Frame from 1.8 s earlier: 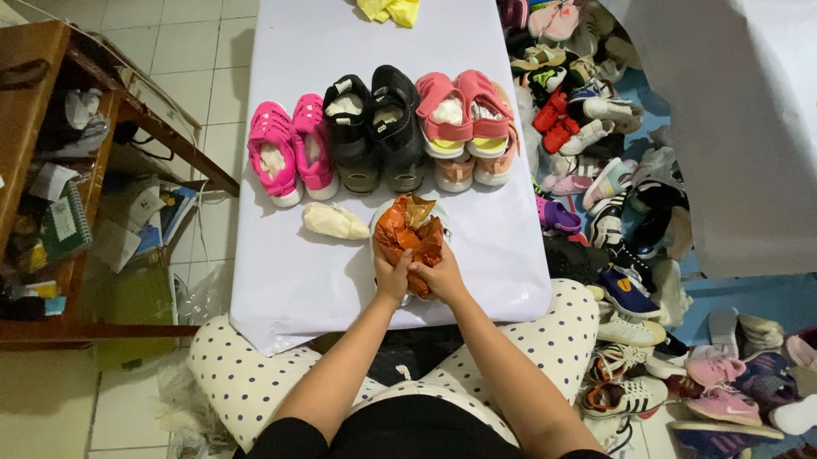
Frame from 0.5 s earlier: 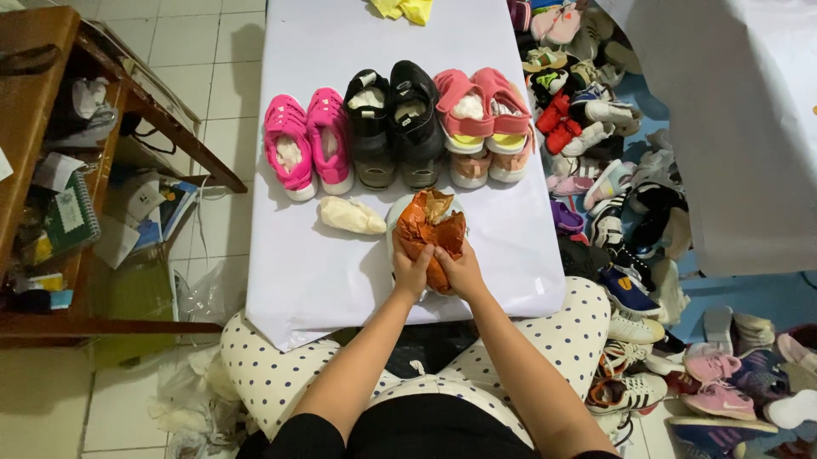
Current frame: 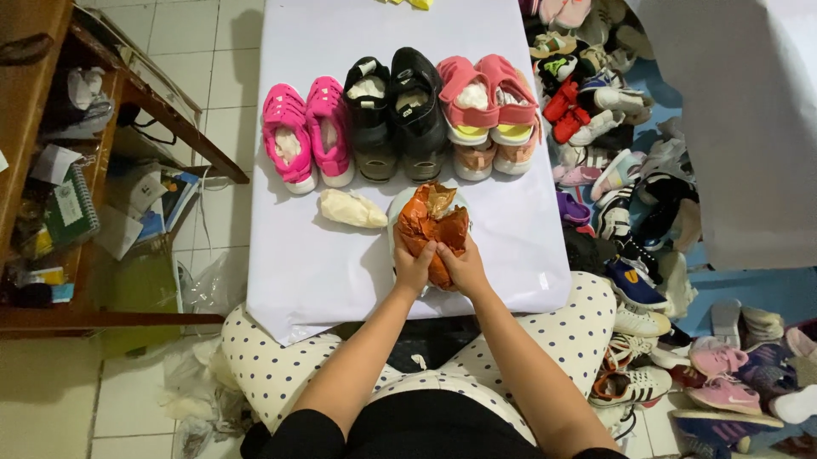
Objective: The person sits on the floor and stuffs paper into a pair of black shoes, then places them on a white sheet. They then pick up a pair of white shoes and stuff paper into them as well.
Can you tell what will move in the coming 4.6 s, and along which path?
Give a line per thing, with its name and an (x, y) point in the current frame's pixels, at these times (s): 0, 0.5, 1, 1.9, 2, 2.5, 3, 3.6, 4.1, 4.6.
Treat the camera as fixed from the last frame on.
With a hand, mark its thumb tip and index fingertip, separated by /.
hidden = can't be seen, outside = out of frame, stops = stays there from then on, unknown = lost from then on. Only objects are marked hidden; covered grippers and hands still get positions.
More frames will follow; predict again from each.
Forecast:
crumpled orange stuffing wad: (433, 231) (433, 230) (432, 231) (431, 232) (431, 232) (431, 232) (432, 231) (433, 230) (432, 246) (436, 252)
left hand: (436, 239)/(410, 215) (437, 239)/(410, 216) (437, 240)/(411, 216) (435, 243)/(409, 214) (435, 242)/(409, 214) (432, 243)/(409, 216) (431, 241)/(405, 214) (431, 242)/(409, 216) (442, 240)/(413, 212) (451, 260)/(429, 233)
right hand: (436, 241)/(439, 229) (438, 243)/(442, 229) (434, 244)/(440, 230) (444, 239)/(440, 239) (444, 240)/(440, 240) (445, 239)/(440, 238) (448, 237)/(441, 234) (449, 241)/(442, 234) (480, 230)/(447, 221) (442, 241)/(452, 212)

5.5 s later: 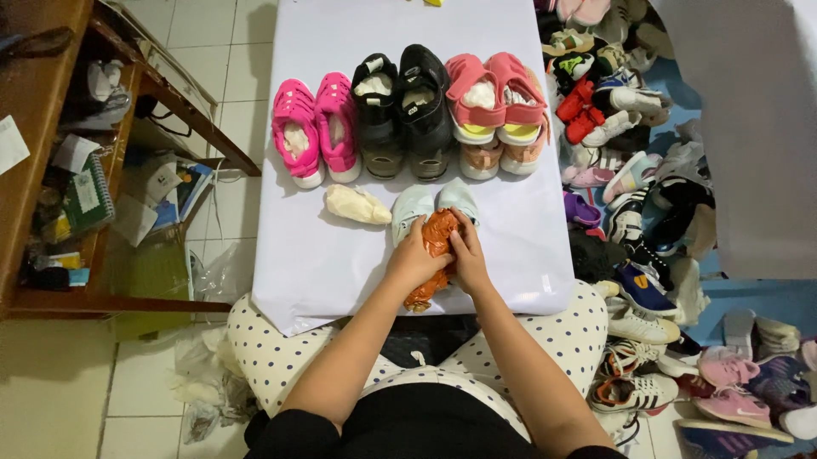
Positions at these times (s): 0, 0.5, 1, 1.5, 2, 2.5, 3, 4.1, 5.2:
left hand: (451, 257)/(427, 219) (450, 262)/(432, 221) (438, 251)/(412, 214) (452, 279)/(434, 217) (456, 277)/(435, 217) stops
right hand: (453, 231)/(452, 207) (439, 242)/(458, 205) (452, 232)/(458, 207) (458, 229)/(462, 207) (459, 229)/(463, 206) (458, 227)/(462, 206) (452, 221)/(457, 201) (460, 227)/(466, 206) (460, 225)/(465, 204)

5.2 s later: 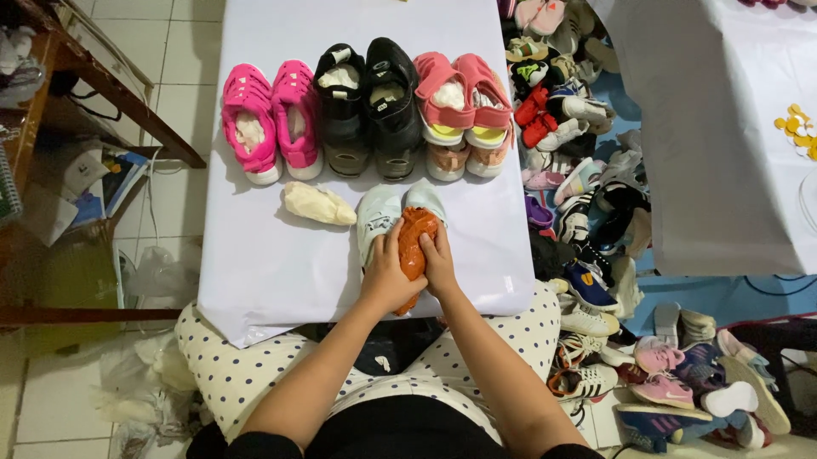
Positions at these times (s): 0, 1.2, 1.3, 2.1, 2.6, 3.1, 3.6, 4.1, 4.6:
left hand: (421, 279)/(401, 217) (421, 278)/(402, 217) (422, 277)/(402, 217) (420, 281)/(401, 219) (422, 287)/(404, 224) (422, 287)/(403, 224) (421, 285)/(401, 224) (425, 294)/(394, 234) (431, 283)/(396, 240)

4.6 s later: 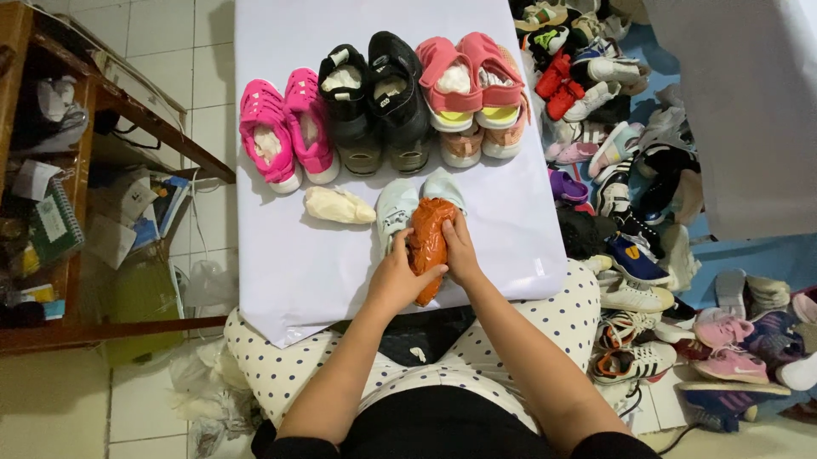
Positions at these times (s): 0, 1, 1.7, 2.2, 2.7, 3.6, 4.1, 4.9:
crumpled orange stuffing wad: (429, 246) (501, 230) (568, 258) (559, 255) (560, 248) (550, 227) (545, 221) (528, 197)
left hand: (448, 267)/(411, 228) (310, 247)/(293, 231) (238, 288)/(237, 292) (243, 297)/(232, 292) (242, 291)/(231, 282) (248, 273)/(237, 261) (247, 264)/(239, 259) (252, 240)/(248, 244)
right hand: (448, 219)/(446, 200) (505, 214)/(519, 193) (589, 252)/(612, 253) (578, 247)/(600, 247) (581, 242)/(603, 241) (565, 212)/(594, 220) (555, 206)/(588, 214) (534, 185)/(564, 180)

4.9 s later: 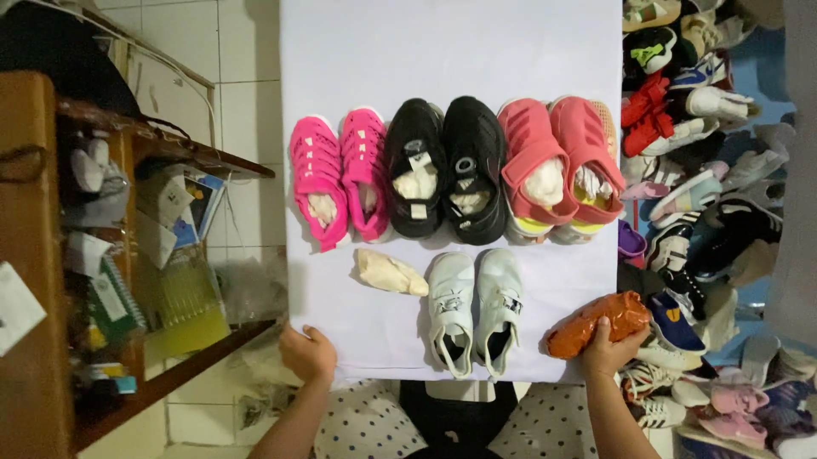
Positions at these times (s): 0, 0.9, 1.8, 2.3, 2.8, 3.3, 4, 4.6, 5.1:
crumpled orange stuffing wad: (596, 324) (595, 326) (602, 341) (606, 348) (608, 355) (606, 357) (503, 329) (513, 331) (512, 332)
left hand: (302, 329)/(296, 326) (303, 331)/(301, 333) (299, 337)/(285, 332) (304, 324)/(290, 320) (306, 325)/(291, 319) (305, 340)/(286, 333) (483, 356)/(478, 334) (494, 346)/(490, 319) (493, 347)/(490, 323)
right hand: (607, 320)/(642, 314) (604, 323)/(639, 319) (619, 331)/(638, 327) (623, 341)/(631, 329) (624, 346)/(626, 336) (626, 354)/(641, 348) (494, 328)/(524, 310) (504, 339)/(522, 325) (504, 340)/(522, 326)

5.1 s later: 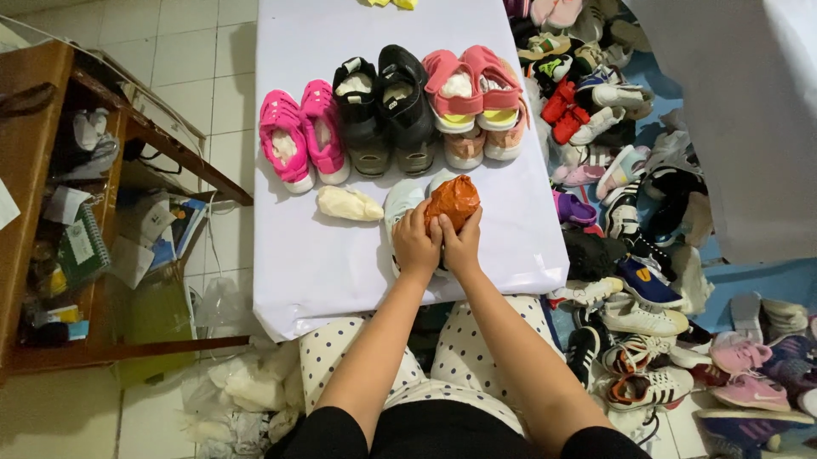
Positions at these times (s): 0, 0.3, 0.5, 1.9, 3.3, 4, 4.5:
crumpled orange stuffing wad: (451, 205) (450, 207) (451, 205) (450, 208) (438, 218) (452, 202) (415, 249)
left hand: (435, 217)/(431, 199) (436, 217)/(431, 199) (436, 217)/(431, 199) (434, 217)/(429, 200) (434, 269)/(429, 254) (423, 258)/(427, 256) (401, 234)/(412, 235)
right hand: (446, 216)/(461, 204) (446, 216)/(460, 205) (446, 215)/(460, 204) (448, 219)/(462, 204) (448, 221)/(469, 200) (460, 209)/(495, 188) (417, 288)/(443, 236)

